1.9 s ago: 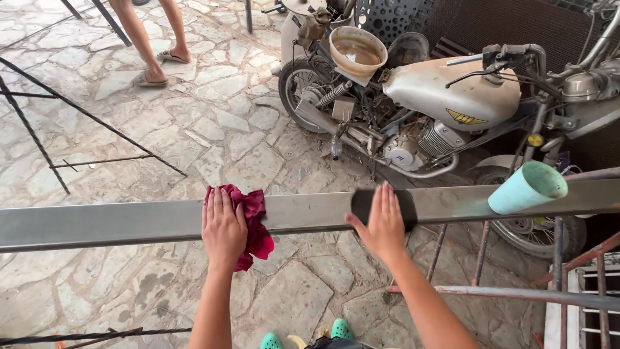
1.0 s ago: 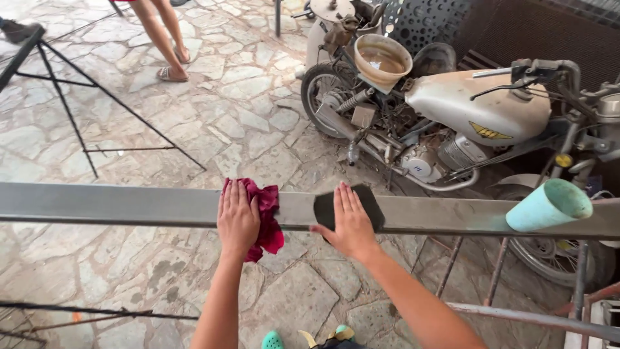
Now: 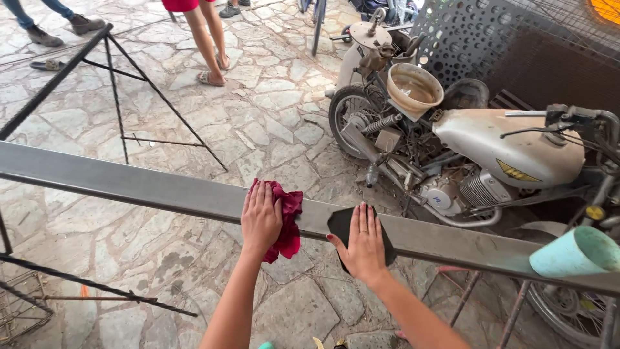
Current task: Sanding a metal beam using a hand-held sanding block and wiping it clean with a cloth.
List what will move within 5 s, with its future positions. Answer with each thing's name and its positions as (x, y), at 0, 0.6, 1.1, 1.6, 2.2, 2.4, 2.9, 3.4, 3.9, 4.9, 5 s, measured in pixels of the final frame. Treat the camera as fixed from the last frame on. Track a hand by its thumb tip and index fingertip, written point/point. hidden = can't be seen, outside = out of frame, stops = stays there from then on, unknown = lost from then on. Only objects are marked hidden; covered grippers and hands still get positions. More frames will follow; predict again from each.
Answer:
black sanding pad: (361, 238) (349, 217) (342, 227) (360, 231) (375, 222) (370, 245) (399, 247) (446, 233) (399, 258) (457, 261) (483, 256)
crimson cloth: (277, 219) (277, 216) (277, 217) (277, 218) (279, 218) (285, 218) (304, 221) stops
left hand: (281, 201)/(269, 186) (280, 200)/(269, 185) (281, 200)/(269, 185) (282, 201)/(270, 186) (283, 201)/(268, 185) (291, 204)/(274, 187) (317, 209)/(299, 190) stops
right hand: (327, 238)/(355, 209) (320, 221)/(334, 192) (304, 240)/(329, 200) (322, 232)/(356, 203) (338, 218)/(367, 194) (331, 252)/(360, 216) (357, 258)/(390, 219) (409, 222)/(440, 207) (358, 267)/(384, 227) (416, 266)/(444, 231) (445, 248)/(476, 227)

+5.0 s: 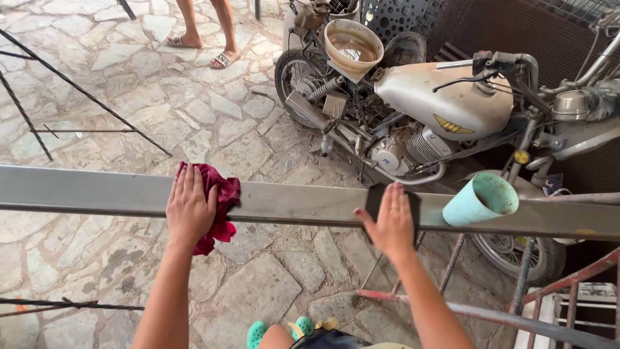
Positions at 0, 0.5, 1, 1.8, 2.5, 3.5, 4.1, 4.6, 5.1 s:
black sanding pad: (391, 216) (383, 213) (344, 214) (282, 207) (312, 219) (299, 216) (346, 203) (332, 197) (336, 201)
crimson cloth: (207, 206) (206, 204) (204, 203) (203, 206) (202, 205) (200, 206) (244, 209) (258, 209) (258, 210)
left hand: (218, 187)/(199, 171) (217, 188)/(197, 170) (214, 187)/(197, 171) (214, 190)/(196, 171) (213, 191)/(196, 172) (215, 191)/(196, 174) (269, 191)/(250, 171) (283, 192)/(263, 172) (281, 192)/(263, 173)
right hand: (353, 213)/(387, 187) (343, 210)/(381, 185) (302, 212)/(341, 183) (235, 219)/(274, 179) (263, 228)/(309, 190) (255, 230)/(291, 186) (305, 208)/(337, 174) (294, 202)/(322, 170) (296, 208)/(326, 174)

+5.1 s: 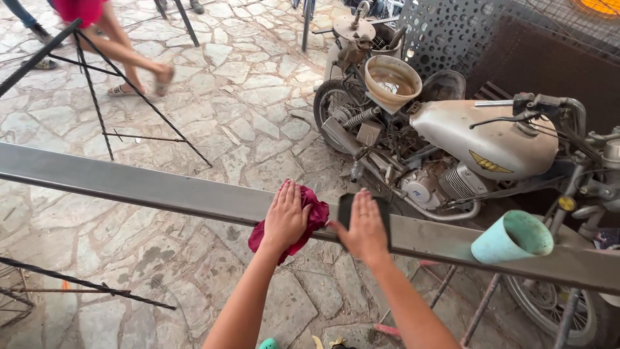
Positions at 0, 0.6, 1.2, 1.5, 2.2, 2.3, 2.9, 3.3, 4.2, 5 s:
black sanding pad: (363, 222) (378, 234) (401, 225) (390, 245) (382, 221) (358, 228) (401, 237) (379, 241) (376, 237) (381, 223)
right hand: (325, 224)/(356, 195) (340, 235)/(371, 204) (362, 220)/(395, 198) (350, 249)/(382, 216) (341, 220)/(375, 194) (319, 235)/(347, 201) (360, 238)/(387, 207) (341, 243)/(370, 209) (338, 241)/(365, 208) (344, 222)/(372, 195)

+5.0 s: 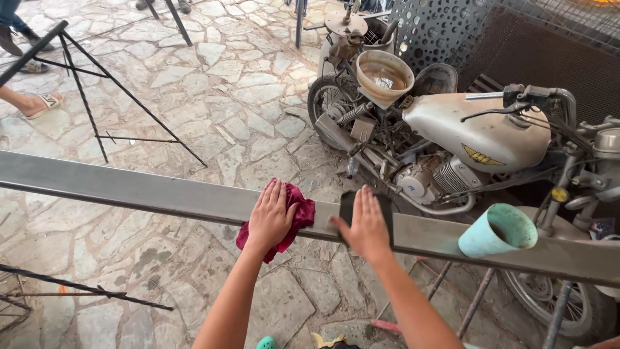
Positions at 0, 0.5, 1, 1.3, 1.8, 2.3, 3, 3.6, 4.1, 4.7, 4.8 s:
black sanding pad: (366, 220) (373, 230) (361, 234) (357, 216) (334, 221) (342, 227) (329, 224) (362, 226) (367, 218) (351, 216) (345, 225)
right hand: (328, 221)/(357, 193) (335, 233)/(363, 201) (320, 243)/(349, 205) (319, 216)/(348, 189) (296, 228)/(323, 193) (304, 237)/(331, 199) (286, 236)/(317, 197) (322, 231)/(357, 198) (331, 215)/(362, 190) (313, 215)/(346, 189) (305, 229)/(339, 197)

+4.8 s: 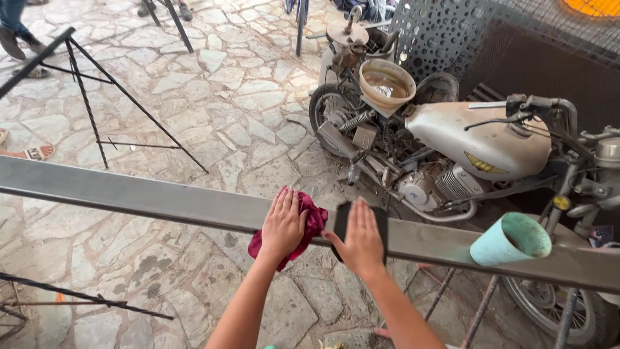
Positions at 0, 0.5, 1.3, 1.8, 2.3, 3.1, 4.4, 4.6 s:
black sanding pad: (359, 233) (377, 236) (378, 230) (372, 236) (373, 240) (362, 239) (343, 237) (366, 239)
right hand: (320, 236)/(353, 204) (338, 236)/(372, 209) (340, 231)/(369, 203) (333, 241)/(365, 209) (332, 243)/(365, 211) (321, 245)/(352, 209) (302, 249)/(331, 208) (327, 245)/(357, 208)

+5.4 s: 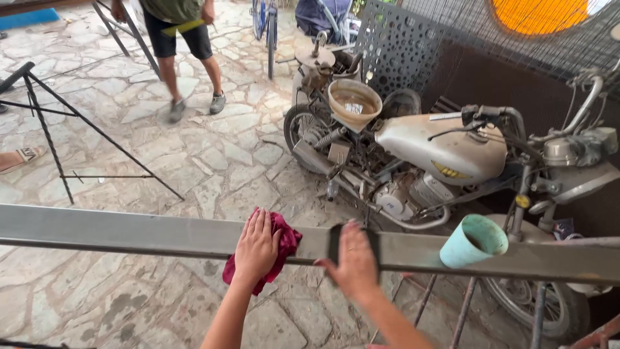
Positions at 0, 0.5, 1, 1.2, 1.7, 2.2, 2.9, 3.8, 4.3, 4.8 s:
black sanding pad: (353, 255) (380, 246) (382, 242) (352, 248) (357, 255) (387, 264) (398, 256) (397, 249) (360, 249) (367, 240)
crimson cloth: (263, 250) (262, 250) (262, 251) (262, 251) (262, 249) (262, 252) (263, 254) (280, 258) (279, 255) (279, 253)
left hand: (282, 233)/(268, 216) (281, 231)/(268, 216) (280, 233)/(267, 217) (281, 232)/(268, 216) (281, 233)/(268, 216) (278, 232)/(267, 213) (283, 229)/(269, 212) (293, 233)/(282, 215) stops
right hand: (314, 264)/(344, 228) (341, 247)/(372, 220) (345, 243)/(375, 217) (312, 257)/(342, 222) (317, 268)/(344, 228) (348, 275)/(377, 237) (365, 260)/(385, 229) (364, 253)/(384, 221) (324, 256)/(350, 219) (329, 243)/(354, 215)

